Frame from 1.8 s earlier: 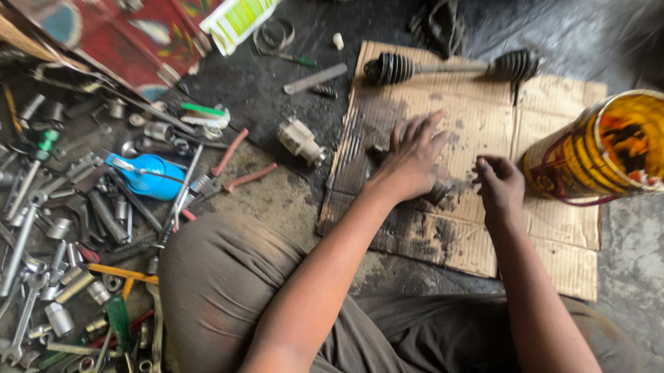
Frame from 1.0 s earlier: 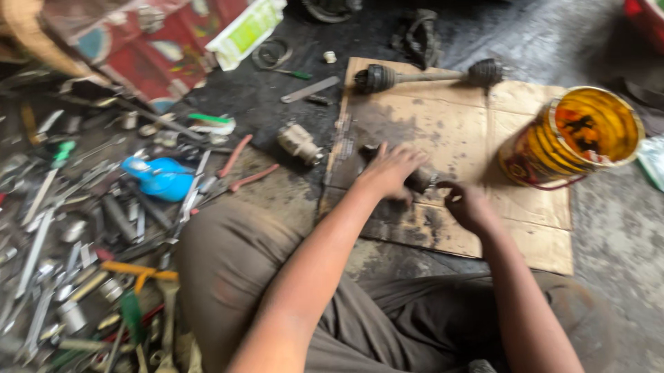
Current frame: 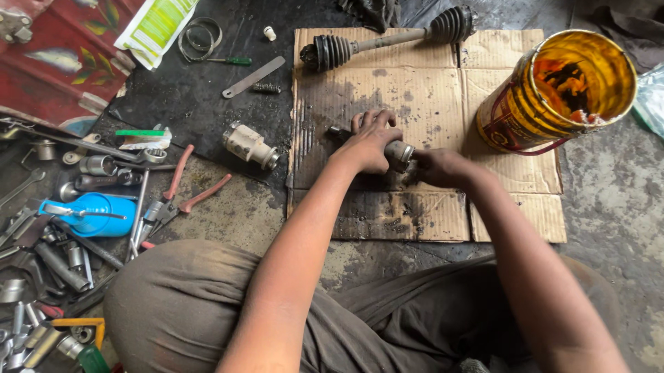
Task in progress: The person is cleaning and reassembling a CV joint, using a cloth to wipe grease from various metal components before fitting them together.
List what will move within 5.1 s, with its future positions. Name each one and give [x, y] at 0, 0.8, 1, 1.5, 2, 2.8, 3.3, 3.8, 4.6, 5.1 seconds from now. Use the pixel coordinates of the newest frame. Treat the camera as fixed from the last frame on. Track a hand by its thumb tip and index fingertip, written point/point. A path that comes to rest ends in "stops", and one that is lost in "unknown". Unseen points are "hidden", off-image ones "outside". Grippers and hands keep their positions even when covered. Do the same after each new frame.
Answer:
dark metal CV joint housing with splined shaft: [385, 149] [387, 147] [387, 148] [390, 151] [378, 141] [397, 105] [391, 116] [388, 129] [387, 109] [396, 104]
left hand: [380, 167]/[399, 144] [381, 167]/[399, 141] [382, 168]/[400, 142] [391, 166]/[403, 139] [373, 157]/[387, 134] [417, 105]/[417, 88] [402, 123]/[408, 96] [391, 153]/[401, 110] [396, 108]/[404, 91] [410, 105]/[419, 85]
right hand: [411, 175]/[406, 162] [400, 193]/[390, 165] [396, 189]/[388, 164] [407, 175]/[407, 184] [398, 168]/[389, 153] [411, 148]/[399, 132] [406, 143]/[395, 140] [406, 151]/[397, 148] [405, 139]/[397, 133] [417, 139]/[412, 126]

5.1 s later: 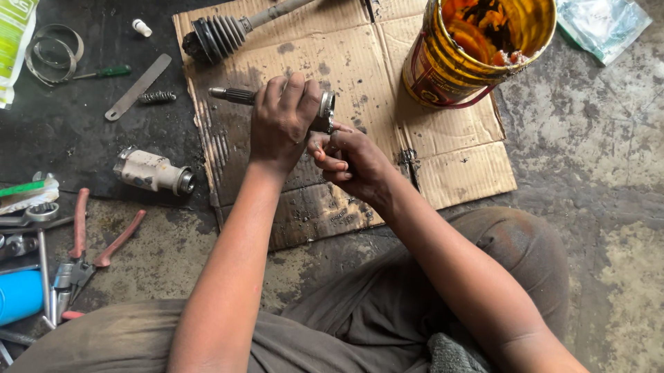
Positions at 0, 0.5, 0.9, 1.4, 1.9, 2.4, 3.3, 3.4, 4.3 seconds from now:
dark metal CV joint housing with splined shaft: [295, 108] [312, 113] [310, 112] [298, 100] [319, 124] [310, 113] [307, 117] [305, 112] [307, 128]
left hand: [311, 104]/[312, 81] [335, 129]/[324, 68] [314, 132]/[313, 99] [300, 93]/[300, 72] [335, 151]/[321, 118] [311, 117]/[306, 88] [320, 145]/[310, 104] [307, 134]/[312, 92] [313, 165]/[326, 96]
right hand: [327, 144]/[318, 130] [343, 99]/[327, 130] [347, 97]/[326, 131] [361, 92]/[307, 113] [338, 101]/[327, 126] [354, 96]/[320, 124] [350, 98]/[334, 139] [354, 97]/[323, 130] [332, 119]/[317, 149]

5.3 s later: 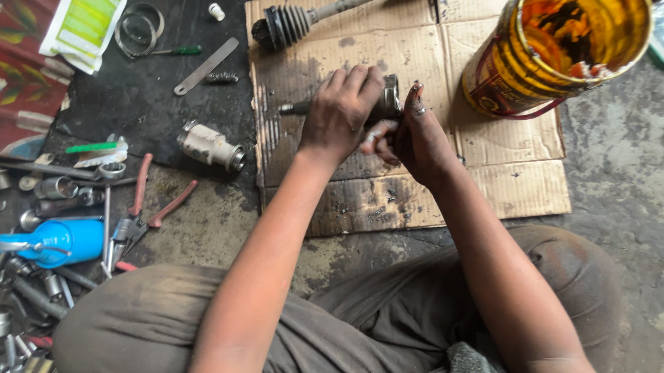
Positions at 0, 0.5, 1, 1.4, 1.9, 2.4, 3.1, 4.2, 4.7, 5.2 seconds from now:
dark metal CV joint housing with splined shaft: [361, 99] [371, 108] [359, 87] [362, 81] [355, 75] [345, 105] stops
left hand: [369, 81]/[379, 61] [387, 138]/[386, 97] [356, 85]/[369, 60] [369, 81]/[375, 53] [358, 87]/[360, 42] [367, 129]/[352, 82] [368, 121]/[351, 83] stops
right hand: [423, 90]/[373, 116] [434, 84]/[377, 110] [429, 89]/[382, 131] [435, 87]/[370, 87] [413, 108]/[388, 106] [458, 100]/[487, 53] [496, 113]/[578, 54] [524, 120]/[559, 69] [550, 88]/[543, 35] [548, 123]/[545, 72]

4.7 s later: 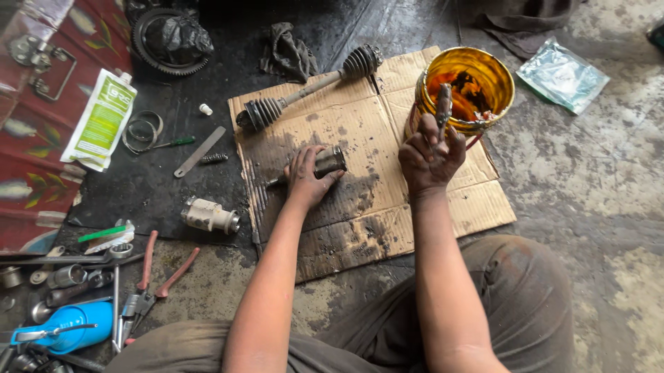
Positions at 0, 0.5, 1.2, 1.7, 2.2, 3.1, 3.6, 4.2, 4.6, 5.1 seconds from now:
right hand: [460, 134]/[445, 101] [468, 157]/[456, 123] [554, 134]/[511, 99] [479, 130]/[485, 117] [452, 148]/[464, 125] [525, 104]/[502, 79] [548, 130]/[523, 116] [588, 118]/[521, 81] [555, 125]/[500, 90] [567, 164]/[521, 121]

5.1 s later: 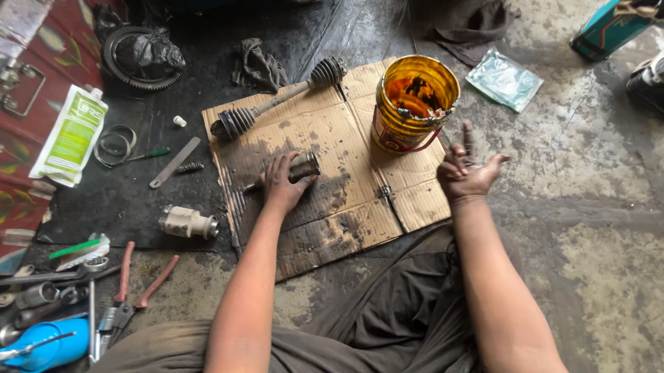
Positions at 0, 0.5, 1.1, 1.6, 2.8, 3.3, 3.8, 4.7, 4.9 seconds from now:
right hand: [508, 155]/[467, 120] [466, 124]/[507, 90] [485, 98]/[444, 75] [463, 151]/[460, 133] [391, 112]/[417, 122] [418, 86]/[419, 102] [435, 131]/[442, 108] [430, 139]/[436, 111] [436, 162]/[438, 140]

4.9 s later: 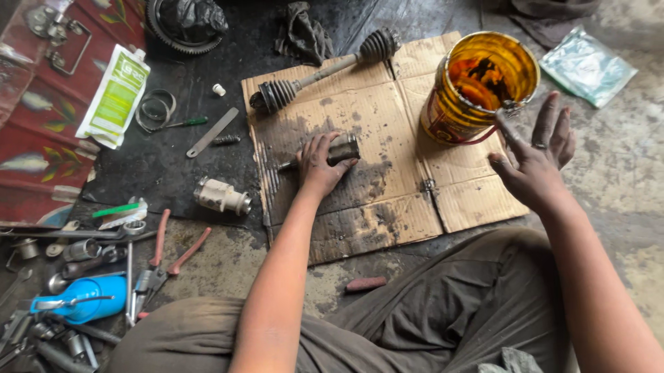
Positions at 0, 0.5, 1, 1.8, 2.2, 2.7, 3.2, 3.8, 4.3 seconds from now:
dark metal CV joint housing with splined shaft: [332, 151] [331, 153] [330, 151] [331, 149] [334, 152] [346, 139] [353, 145] [364, 140] [370, 137]
left hand: [355, 163]/[337, 135] [355, 164]/[338, 136] [354, 163]/[336, 134] [354, 158]/[335, 130] [354, 164]/[340, 131] [359, 152]/[349, 119] [363, 165]/[363, 127] [377, 150]/[374, 118] [382, 138]/[387, 121]
right hand: [497, 159]/[502, 132] [458, 121]/[499, 77] [462, 145]/[500, 102] [500, 169]/[520, 134] [493, 157]/[496, 112] [415, 146]/[396, 122] [388, 158]/[364, 151] [393, 167]/[378, 150] [386, 176]/[375, 154]

